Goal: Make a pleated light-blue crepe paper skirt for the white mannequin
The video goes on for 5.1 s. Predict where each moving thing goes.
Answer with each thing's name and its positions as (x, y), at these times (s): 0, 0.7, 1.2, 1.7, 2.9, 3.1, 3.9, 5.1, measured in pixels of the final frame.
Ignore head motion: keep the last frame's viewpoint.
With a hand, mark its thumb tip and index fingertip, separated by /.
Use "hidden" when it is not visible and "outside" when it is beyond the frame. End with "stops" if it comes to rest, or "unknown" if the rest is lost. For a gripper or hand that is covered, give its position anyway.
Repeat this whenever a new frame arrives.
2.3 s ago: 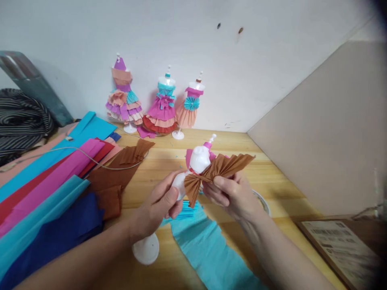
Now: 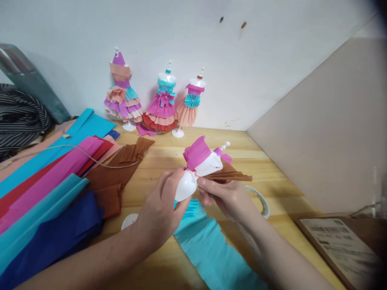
white mannequin with pink paper bodice: (190, 179) (191, 180) (194, 187) (188, 179) (191, 190) (191, 189) (191, 191) (190, 186)
pleated brown crepe paper fan: (226, 173) (232, 174) (236, 175) hidden (214, 169) (220, 166) (227, 168) (228, 170)
left hand: (183, 189)/(185, 171) (188, 195)/(183, 173) (188, 199)/(187, 179) (191, 198)/(185, 175) (201, 216)/(185, 187) (200, 213)/(185, 185) (201, 217)/(185, 184) (202, 212)/(185, 181)
right hand: (196, 179)/(202, 191) (203, 184)/(202, 190) (201, 186)/(216, 204) unknown

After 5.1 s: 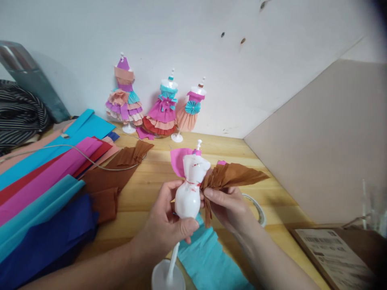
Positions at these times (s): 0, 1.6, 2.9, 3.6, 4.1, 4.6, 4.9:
white mannequin with pink paper bodice: (189, 193) hidden (190, 194) (184, 195) (187, 206) (184, 212) (183, 210)
pleated brown crepe paper fan: (227, 177) (211, 179) (209, 173) (186, 193) (196, 180) (178, 186) (177, 183)
right hand: (206, 190)/(203, 194) (204, 195)/(208, 196) (214, 179)/(218, 191) (196, 193)/(197, 192) (198, 191)/(205, 202) (199, 196)/(198, 199) (192, 205)/(198, 208)

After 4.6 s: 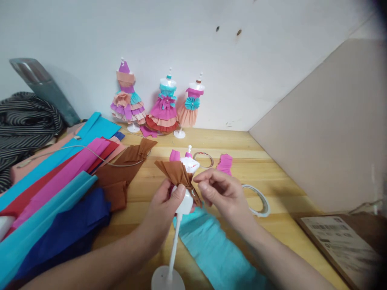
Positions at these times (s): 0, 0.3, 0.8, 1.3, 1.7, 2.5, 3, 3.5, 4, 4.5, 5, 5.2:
white mannequin with pink paper bodice: (185, 198) (184, 197) (186, 199) (187, 201) (186, 201) (187, 201) (188, 202) (188, 203) (189, 205) (190, 205) (183, 199) (182, 196)
pleated brown crepe paper fan: (178, 176) (179, 174) (182, 174) (183, 171) (181, 171) (188, 168) (192, 168) (191, 169) (187, 170) (185, 172) (178, 173) (176, 169)
right hand: (197, 183)/(197, 186) (192, 192)/(198, 195) (195, 198)/(189, 200) (200, 203)/(190, 198) (206, 199)/(197, 203) (205, 197)/(191, 183) (197, 189)/(185, 185) (197, 188)/(184, 188) (191, 184)/(189, 192) (190, 190)/(185, 193) (203, 194)/(190, 191) (203, 186)/(198, 193)

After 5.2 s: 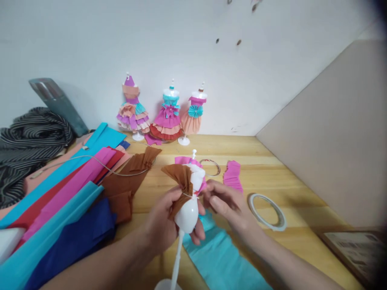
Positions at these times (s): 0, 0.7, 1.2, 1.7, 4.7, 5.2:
white mannequin with pink paper bodice: (188, 209) (187, 203) (191, 193) (172, 193) (175, 215) (175, 215)
pleated brown crepe paper fan: (181, 180) (179, 174) (185, 163) hidden hidden hidden
partly pleated light-blue crepe paper: (219, 256) (219, 256) (219, 256) (219, 256) (166, 217) (161, 204)
left hand: (185, 188)/(203, 213) (181, 181)/(198, 212) (175, 180)/(185, 189) (180, 175)/(180, 173) (171, 211)/(177, 199) (161, 175)/(157, 156)
right hand: (211, 200)/(205, 206) (194, 195)/(201, 221) (188, 188)/(189, 183) (176, 182)/(173, 175) (184, 169)/(184, 180) (174, 184)/(174, 190)

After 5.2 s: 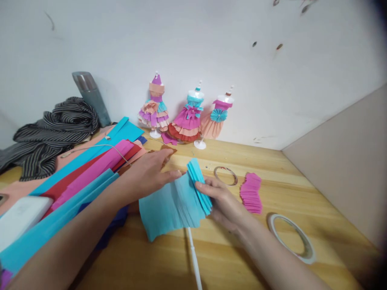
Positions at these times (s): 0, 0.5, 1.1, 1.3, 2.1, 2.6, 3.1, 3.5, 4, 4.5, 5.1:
partly pleated light-blue crepe paper: (180, 201) (172, 207) (175, 200) (175, 197) (170, 201) (172, 205) (193, 189) (189, 184) (191, 177) (186, 167) (189, 159)
left hand: (180, 173)/(176, 154) (188, 180)/(190, 172) (188, 179)/(175, 185) (192, 174)/(189, 162) (187, 165)/(184, 159) (187, 170)/(187, 165) (179, 204)/(180, 196) (185, 167)/(186, 168) (181, 153)/(187, 167) (184, 161)/(184, 163) (188, 169)/(186, 165)
right hand: (193, 183)/(191, 190) (184, 204)/(188, 198) (192, 187)/(190, 173) (194, 185)/(188, 177) (189, 188)/(184, 176) (185, 191)/(181, 186) (226, 162)/(225, 160) (218, 160)/(220, 147) (198, 174)/(203, 150) (197, 184)/(192, 168) (210, 164)/(209, 168)

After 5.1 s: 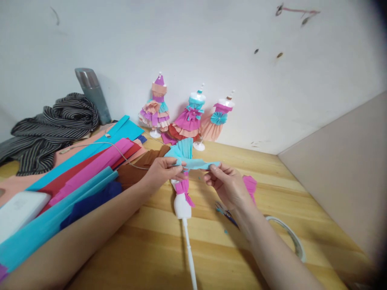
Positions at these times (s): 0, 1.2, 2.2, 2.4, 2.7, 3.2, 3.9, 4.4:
partly pleated light-blue crepe paper: (189, 160) (190, 159) (191, 158) (191, 160) (191, 160) (193, 158) (197, 166) (195, 159)
left hand: (188, 169)/(186, 166) (182, 165)/(176, 159) (184, 174)/(186, 164) (187, 168)/(185, 165) (187, 167)/(182, 166) (180, 163)/(180, 160) (178, 167)/(183, 165) (182, 165)/(179, 164)
right hand: (209, 165)/(208, 170) (207, 168)/(206, 169) (205, 169)/(204, 171) (203, 170)/(204, 172) (201, 170)/(203, 170) (200, 172)/(202, 171) (209, 174)/(210, 170) (205, 171)/(208, 168)

